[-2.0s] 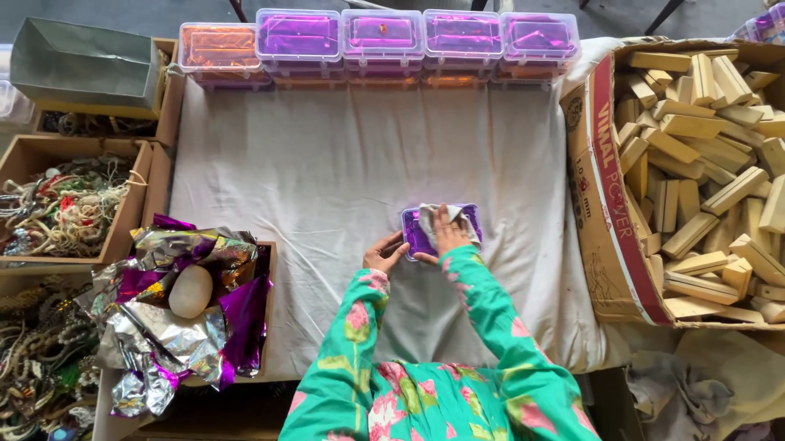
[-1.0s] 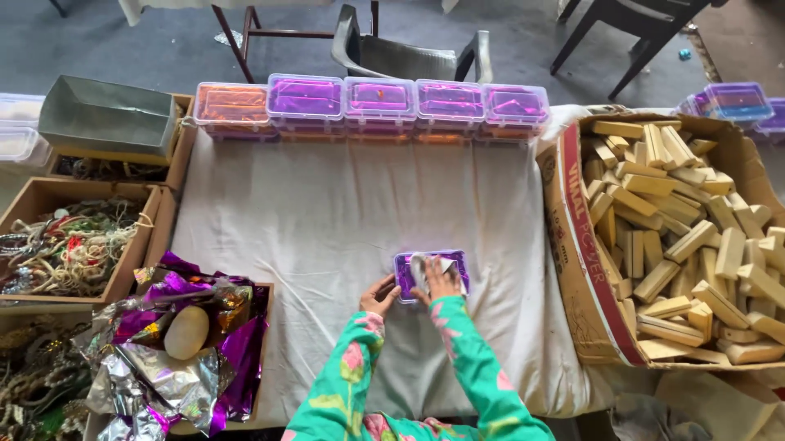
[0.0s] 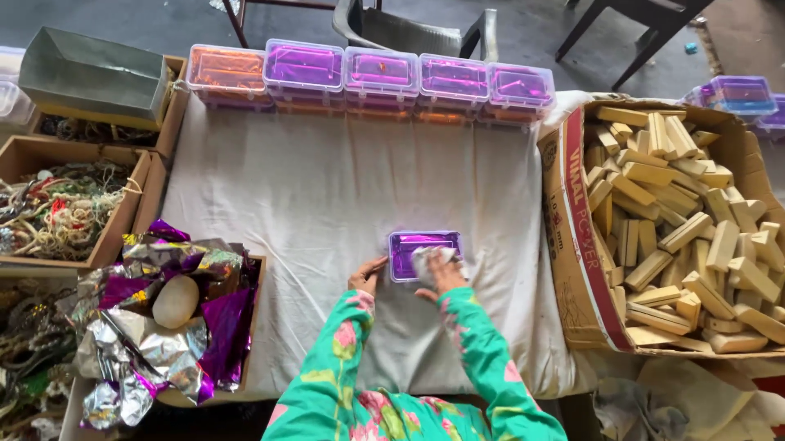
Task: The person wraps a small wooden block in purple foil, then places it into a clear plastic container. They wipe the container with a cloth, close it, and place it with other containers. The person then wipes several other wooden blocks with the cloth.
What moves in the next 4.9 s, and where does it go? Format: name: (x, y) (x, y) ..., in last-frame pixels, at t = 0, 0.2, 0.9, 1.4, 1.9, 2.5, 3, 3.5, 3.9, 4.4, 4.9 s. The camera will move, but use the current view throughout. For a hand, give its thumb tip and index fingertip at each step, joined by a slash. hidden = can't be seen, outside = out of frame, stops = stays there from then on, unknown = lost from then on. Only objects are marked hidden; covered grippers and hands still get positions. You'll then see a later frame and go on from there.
small white wiping cloth: (433, 260) (425, 259) (407, 259) (406, 252) (423, 263) (400, 262) (400, 259) (411, 241) (431, 270) (412, 235) (430, 270)
left hand: (377, 272)/(385, 257) (386, 270)/(379, 259) (393, 283)/(385, 249) (398, 291)/(384, 258) (398, 288)/(388, 257) (385, 287)/(380, 268) (391, 281)/(381, 256) (394, 283)/(382, 256) (400, 285)/(386, 255) (396, 279)/(385, 252) (402, 285)/(372, 255)
right hand: (414, 299)/(425, 255) (404, 296)/(427, 251) (385, 302)/(395, 255) (380, 291)/(394, 244) (401, 311)/(412, 261) (376, 314)/(389, 263) (379, 300)/(392, 252) (390, 281)/(402, 238) (413, 316)/(422, 265) (395, 273)/(404, 230) (433, 288)/(421, 266)

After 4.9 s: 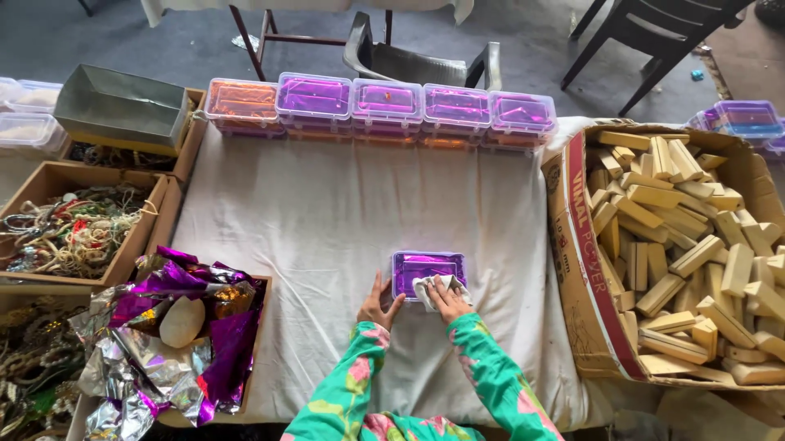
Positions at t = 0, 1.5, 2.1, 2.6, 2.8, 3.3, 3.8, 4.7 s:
clear plastic container with purple foil: (428, 276) (252, 110) (260, 100) stops
small white wiping cloth: (438, 287) (432, 296) (434, 294) (431, 294) (430, 289) (430, 292) (445, 305) (422, 304)
left hand: (407, 301)/(378, 270) (223, 123)/(212, 126) (269, 117)/(215, 103) (268, 113)/(215, 104) (266, 115)/(214, 117) (422, 284)/(396, 255) (419, 354)/(424, 338) (423, 305)/(423, 308)
right hand: (441, 305)/(429, 282) (429, 306)/(434, 294) (427, 304)/(434, 294) (426, 302)/(431, 293) (425, 300)/(430, 290) (429, 301)/(428, 292) (444, 310)/(441, 302) (619, 233)/(639, 227)

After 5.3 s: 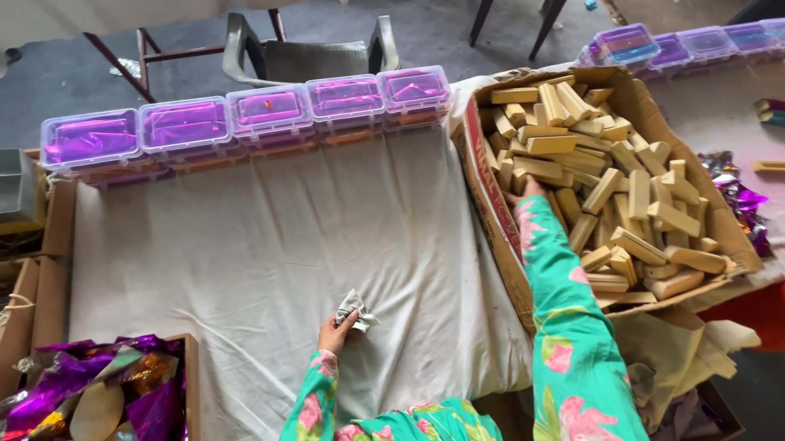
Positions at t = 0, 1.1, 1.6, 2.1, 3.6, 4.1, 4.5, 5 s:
small white wiping cloth: (355, 310) (348, 318) (381, 314) (381, 307) (374, 314) stops
small wooden block: hidden (334, 300) (332, 300) (358, 306) stops
left hand: (354, 312)/(357, 312) (359, 319)/(363, 319) (325, 313)/(314, 297) (346, 313)/(349, 309) (351, 317)/(351, 310) stops
right hand: (501, 194)/(527, 171) (348, 347)/(339, 324) (389, 323)/(375, 313) (387, 312)/(380, 293) (554, 395)/(558, 395) (519, 374)/(540, 354) (469, 368)/(488, 338) (570, 401)/(566, 407)

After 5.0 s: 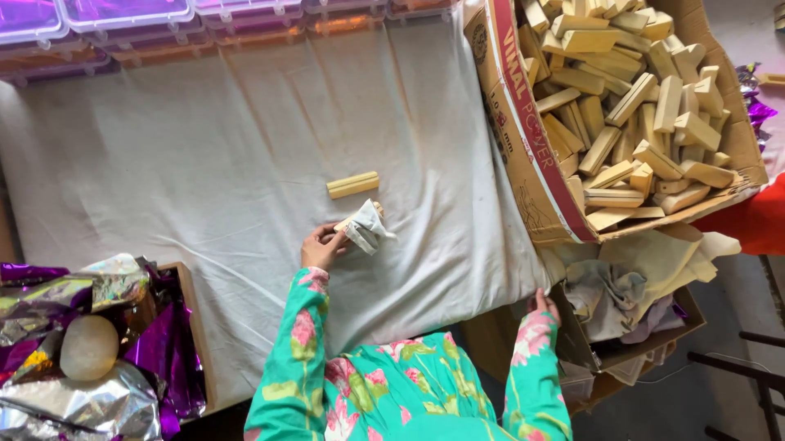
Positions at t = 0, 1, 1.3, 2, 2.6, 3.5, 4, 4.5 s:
small white wiping cloth: (367, 227) (351, 200) (342, 199) (326, 210) (341, 200) (322, 212) (327, 210) (350, 189)
small wooden block: (353, 220) (334, 209) (328, 208) (334, 204) (328, 210) (338, 200) (335, 204) (331, 206)
left hand: (344, 231)/(341, 225) (318, 220)/(319, 209) (308, 219)/(312, 208) (315, 221)/(315, 208) (320, 224)/(315, 210) (317, 224)/(314, 207) (315, 220)/(316, 210) (316, 218)/(316, 208)
right hand: (541, 287)/(536, 293) (359, 212)/(345, 199) (349, 206)/(332, 191) (340, 215)/(321, 205) (349, 206)/(332, 195) (331, 221)/(311, 212) (344, 215)/(323, 206) (356, 198)/(338, 188)

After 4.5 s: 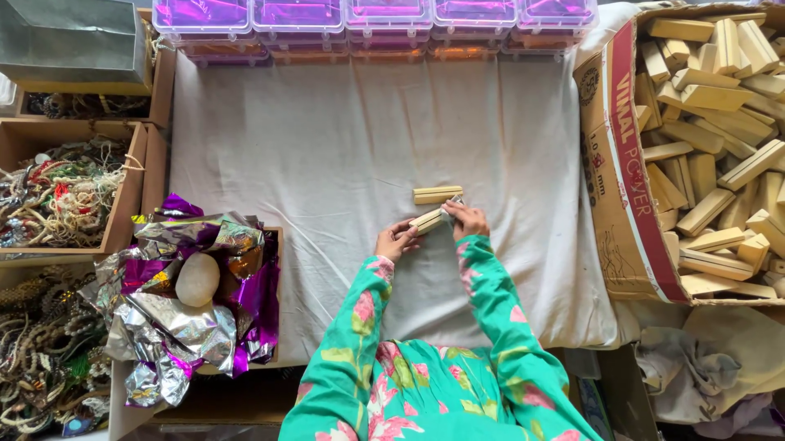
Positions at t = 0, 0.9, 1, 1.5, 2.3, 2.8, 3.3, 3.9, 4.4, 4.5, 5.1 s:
small white wiping cloth: (453, 208) (454, 206) (448, 208) (453, 210) (453, 212) (456, 211) (443, 219) (456, 203) (424, 213) (423, 218) (459, 202)
small wooden block: (430, 220) (435, 221) (434, 223) (436, 223) (436, 217) (438, 218) (435, 214) (433, 209) (440, 205) (440, 206) (434, 211)
left hand: (414, 228)/(415, 220) (425, 237)/(423, 220) (425, 237)/(424, 220) (427, 242)/(420, 217) (424, 239)/(421, 218) (428, 237)/(423, 218) (416, 221)/(420, 215) (412, 214)/(419, 218) stops
right hand: (456, 217)/(442, 204) (461, 212)/(448, 198) (456, 216)/(444, 205) (456, 222)/(445, 208) (457, 219)/(443, 209) (457, 218)/(446, 207) (449, 233)/(437, 218) (458, 215)/(446, 199) (438, 222)/(425, 207) (428, 230)/(417, 215) (458, 216)/(445, 199)

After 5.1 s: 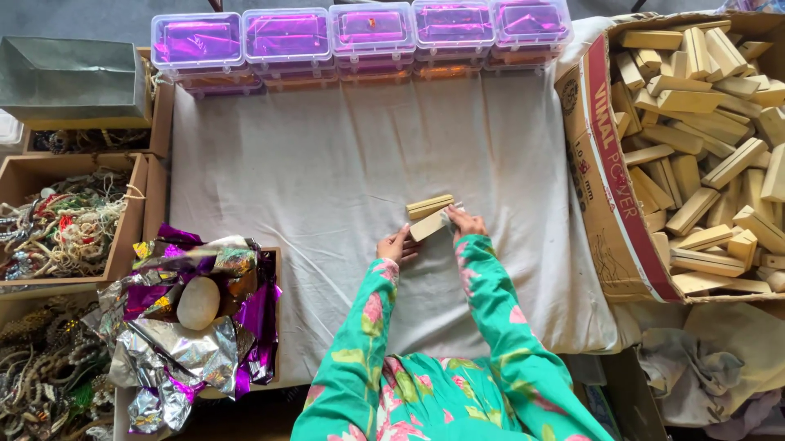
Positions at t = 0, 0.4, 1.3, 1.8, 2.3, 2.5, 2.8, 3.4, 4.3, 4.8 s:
small white wiping cloth: (453, 214) (438, 217) (445, 211) (437, 216) (460, 209) (427, 227) (445, 217) (433, 221) (438, 231) (436, 222)
left hand: (406, 225)/(413, 233) (405, 226)/(413, 233) (406, 226)/(413, 233) (403, 225)/(411, 232) (413, 235)/(410, 230) (415, 240)/(410, 230) (416, 239)/(410, 230) (416, 238)/(410, 229) (415, 241)/(413, 228) (410, 235)/(412, 229)
right hand: (453, 228)/(438, 212) (439, 229)/(424, 219) (448, 220)/(435, 207) (443, 226)/(430, 210) (465, 215)/(455, 201) (448, 231)/(435, 214) (452, 224)/(438, 211) (439, 236)/(425, 219) (445, 238)/(437, 219) (446, 242)/(430, 221)

